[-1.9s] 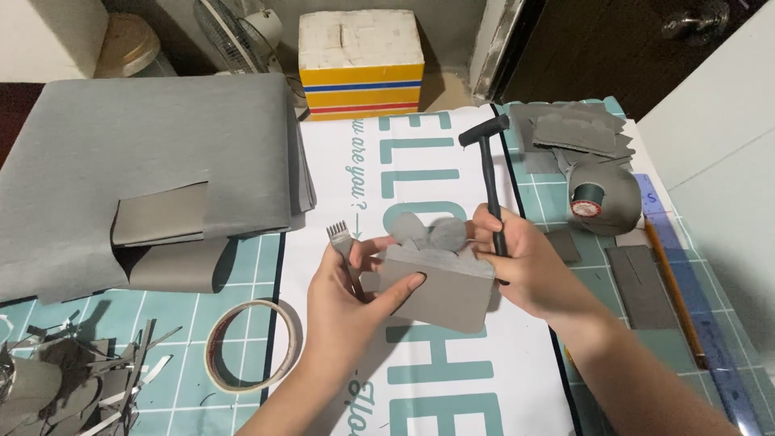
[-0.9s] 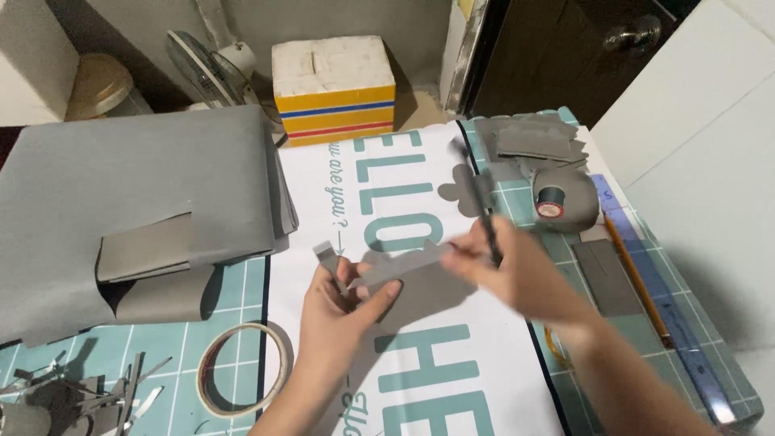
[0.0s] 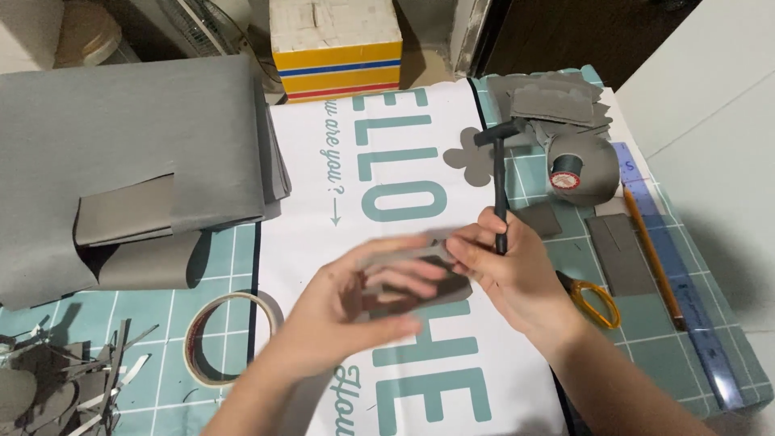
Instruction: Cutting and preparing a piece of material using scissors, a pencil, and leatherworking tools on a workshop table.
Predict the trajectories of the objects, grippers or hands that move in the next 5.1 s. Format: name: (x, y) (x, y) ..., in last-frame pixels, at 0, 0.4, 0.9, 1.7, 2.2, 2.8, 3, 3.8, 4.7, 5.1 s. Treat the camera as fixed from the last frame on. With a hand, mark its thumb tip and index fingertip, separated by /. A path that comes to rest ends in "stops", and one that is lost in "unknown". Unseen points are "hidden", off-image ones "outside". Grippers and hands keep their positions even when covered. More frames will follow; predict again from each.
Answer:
gray leather card-holder piece with shaped edge: (430, 276) (421, 281) (425, 312) (432, 314) stops
small black hammer: (499, 182) (502, 225) (461, 230) (466, 206) stops
metal pronged stitching chisel: (394, 256) (355, 241) (366, 249) (424, 222) (416, 215) stops
left hand: (412, 318)/(423, 240) (346, 235)/(368, 220) (362, 246)/(363, 236) (427, 213)/(435, 210) (420, 206)/(429, 206) stops
right hand: (451, 246)/(497, 243) (444, 284)/(478, 264) (441, 288)/(473, 279) (437, 289)/(475, 264) (439, 291)/(469, 267) (437, 290)/(478, 264) (437, 291)/(473, 267) (437, 290)/(477, 264) stops

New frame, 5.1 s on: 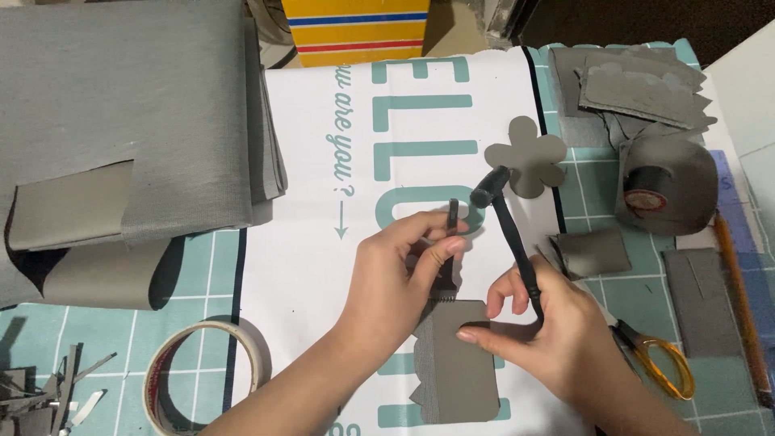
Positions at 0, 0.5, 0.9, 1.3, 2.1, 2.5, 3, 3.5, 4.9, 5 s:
gray leather card-holder piece with shaped edge: (455, 362) (455, 362) (455, 362) (455, 362) (455, 362) (455, 362) (450, 363) (476, 398) (404, 358) (403, 360)
small black hammer: (511, 237) (511, 237) (512, 237) (511, 237) (555, 273) (528, 296) (503, 326) stops
metal pronged stitching chisel: (451, 249) (451, 250) (452, 251) (451, 250) (389, 288) (360, 303) (358, 272) stops
orange-handled scissors: (628, 338) (628, 338) (628, 338) (628, 338) (628, 338) (628, 338) (628, 338) (658, 383) (549, 407) (528, 412)
left hand: (456, 237)/(466, 232) (456, 237)/(467, 230) (458, 237)/(469, 229) (457, 240)/(467, 229) (369, 292)/(391, 285) (332, 344)/(362, 318) (470, 397)/(418, 316) (470, 398)/(458, 334) (453, 392)/(446, 366) (450, 391)/(442, 374)
right hand: (464, 335)/(527, 311) (466, 335)/(525, 311) (465, 335)/(523, 311) (465, 335)/(523, 311) (573, 325)/(569, 316) (530, 342)/(553, 283) (636, 395)/(666, 371) (671, 435)/(694, 424) outside outside

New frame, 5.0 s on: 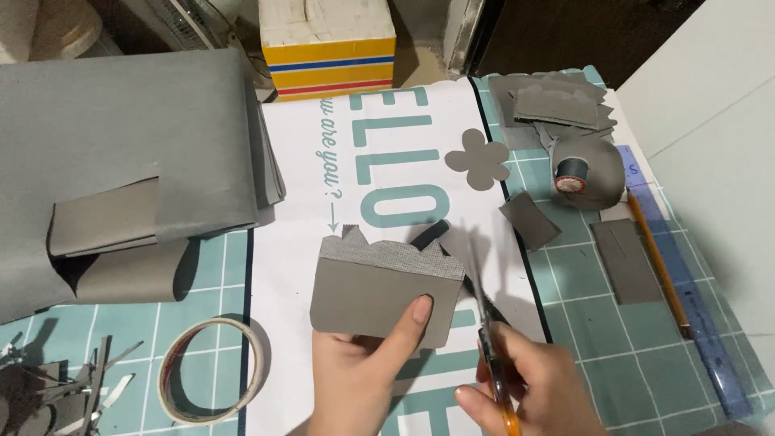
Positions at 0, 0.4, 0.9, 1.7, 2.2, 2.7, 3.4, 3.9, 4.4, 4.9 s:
gray leather card-holder piece with shaped edge: (387, 291) (377, 291) (376, 292) (378, 296) (377, 292) (376, 288) (381, 277) (384, 270) (426, 321) (431, 330)
orange-handled scissors: (489, 339) (505, 335) (490, 338) (466, 356) (467, 357) (471, 360) (481, 360) (504, 356) (518, 348) (504, 351)
left hand: (422, 303)/(416, 295) (415, 303)/(407, 291) (417, 305)/(409, 296) (421, 304)/(410, 293) (418, 302)/(407, 296) (416, 299)/(407, 291) (419, 297)/(411, 305) (417, 293)/(414, 292) (426, 302)/(439, 308) (425, 300)/(417, 336)
right hand: (461, 388)/(475, 377) (464, 374)/(522, 379) (457, 375)/(520, 375) (443, 391)/(467, 404) (444, 385)/(465, 400) (451, 387)/(475, 404) (466, 398)/(497, 416) (514, 368)/(517, 386) (499, 384)/(538, 399) (481, 385)/(535, 392)

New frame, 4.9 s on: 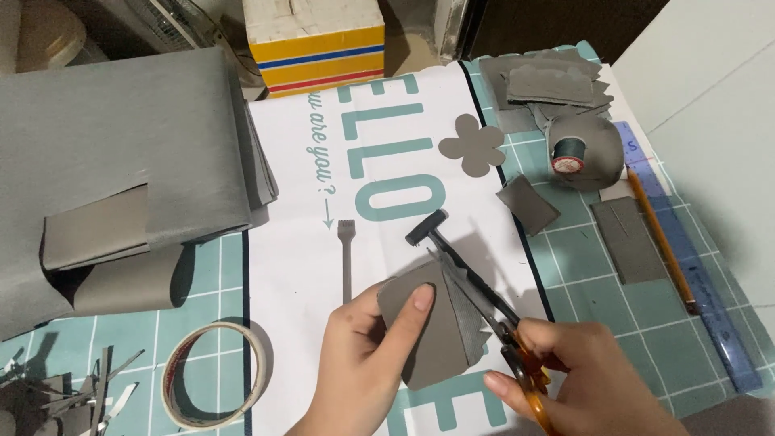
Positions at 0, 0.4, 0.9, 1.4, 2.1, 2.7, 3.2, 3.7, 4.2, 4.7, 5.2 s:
gray leather card-holder piece with shaped edge: (432, 325) (431, 325) (431, 330) (429, 332) (429, 335) (429, 335) (433, 335) (424, 337) (415, 345) (415, 343) (445, 346)
orange-handled scissors: (509, 342) (507, 337) (494, 342) (486, 344) (487, 351) (495, 355) (480, 348) (488, 355) (502, 361) (515, 350) (518, 294)
left hand: (424, 295)/(418, 332) (429, 297)/(445, 296) (425, 295)/(429, 323) (421, 293)/(416, 335) (421, 291)/(419, 333) (425, 294)/(409, 338) (430, 297)/(419, 340) (423, 295)/(398, 342) (427, 303)/(406, 344) (425, 301)/(417, 336) (428, 304)/(420, 291)
right hand: (487, 376)/(542, 381) (487, 379)/(553, 378) (473, 380)/(532, 383) (464, 381)/(505, 385) (467, 388)/(517, 393) (485, 392)/(522, 409) (464, 389)/(493, 408) (478, 394)/(520, 407) (498, 407)/(547, 419) (509, 392)/(539, 409) (481, 355)/(489, 354)

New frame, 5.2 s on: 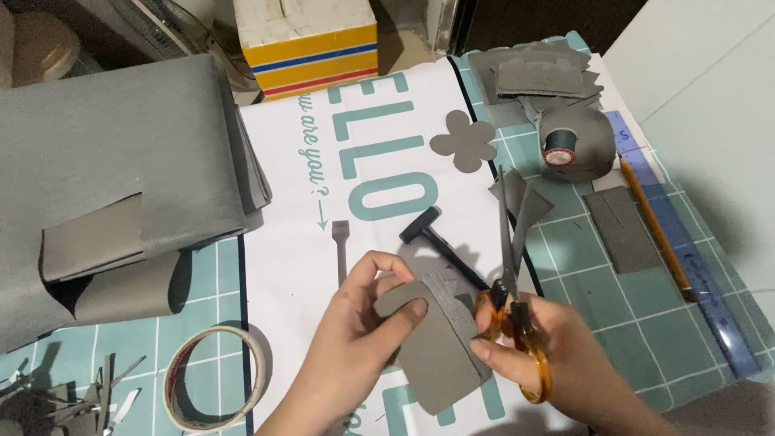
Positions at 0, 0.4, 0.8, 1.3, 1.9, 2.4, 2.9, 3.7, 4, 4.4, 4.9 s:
gray leather card-holder piece with shaped edge: (436, 343) (428, 320) (413, 343) (414, 316) (416, 318) (421, 320) (425, 334) stops
orange-handled scissors: (510, 288) (534, 232) (536, 246) (526, 247) (525, 249) (523, 255) stops
orange pencil: (656, 228) (656, 228) (656, 228) (656, 228) (656, 228) (656, 228) (656, 228) (592, 232) (527, 299) (509, 302) (496, 310)
left hand: (419, 302)/(411, 290) (407, 323)/(406, 308) (395, 316)/(375, 329) (360, 271)/(341, 323) (380, 308)/(378, 301) (394, 304)/(382, 306) (390, 312)/(367, 326) (400, 337)/(383, 308) (404, 354)/(388, 300) (401, 348)/(391, 323) (398, 342)/(389, 332)
right hand: (475, 350)/(484, 349) (511, 272)/(538, 270) (552, 285)/(573, 268) (540, 288)/(562, 256) (532, 287)/(576, 280) (535, 289)/(557, 265) (634, 192)/(658, 192) (607, 239)/(592, 242) (431, 279)/(445, 294) (425, 282)/(448, 326) (420, 289)/(456, 323)

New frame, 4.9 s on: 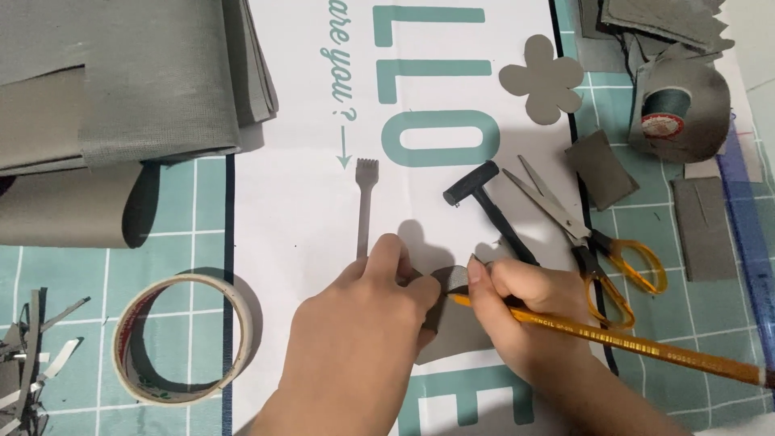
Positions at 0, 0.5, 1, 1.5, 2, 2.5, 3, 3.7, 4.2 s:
gray leather card-holder piece with shaped edge: (457, 316) (457, 316) (457, 316) (457, 316) (457, 316) (509, 337) (506, 334) (464, 265) (492, 261)
orange-handled scissors: (585, 240) (585, 240) (585, 240) (585, 240) (585, 240) (585, 240) (589, 244) (701, 377) (585, 367)
orange pencil: (615, 340) (611, 332) (610, 325) (613, 320) outside outside outside stops
left hand: (420, 325)/(412, 312) (420, 322)/(410, 315) (419, 325)/(409, 315) (419, 320)/(409, 317) (420, 336)/(413, 264) (474, 346)/(474, 335) (492, 302)/(497, 274) (459, 264)/(477, 203) (456, 258)/(491, 273)
right hand: (469, 271)/(512, 324) (479, 272)/(519, 321) (489, 268)/(526, 320) (498, 264)/(528, 318) (667, 256)/(653, 268) (744, 222)/(727, 203) (606, 300)/(641, 280) (615, 412)/(638, 409) (556, 421)/(577, 398)

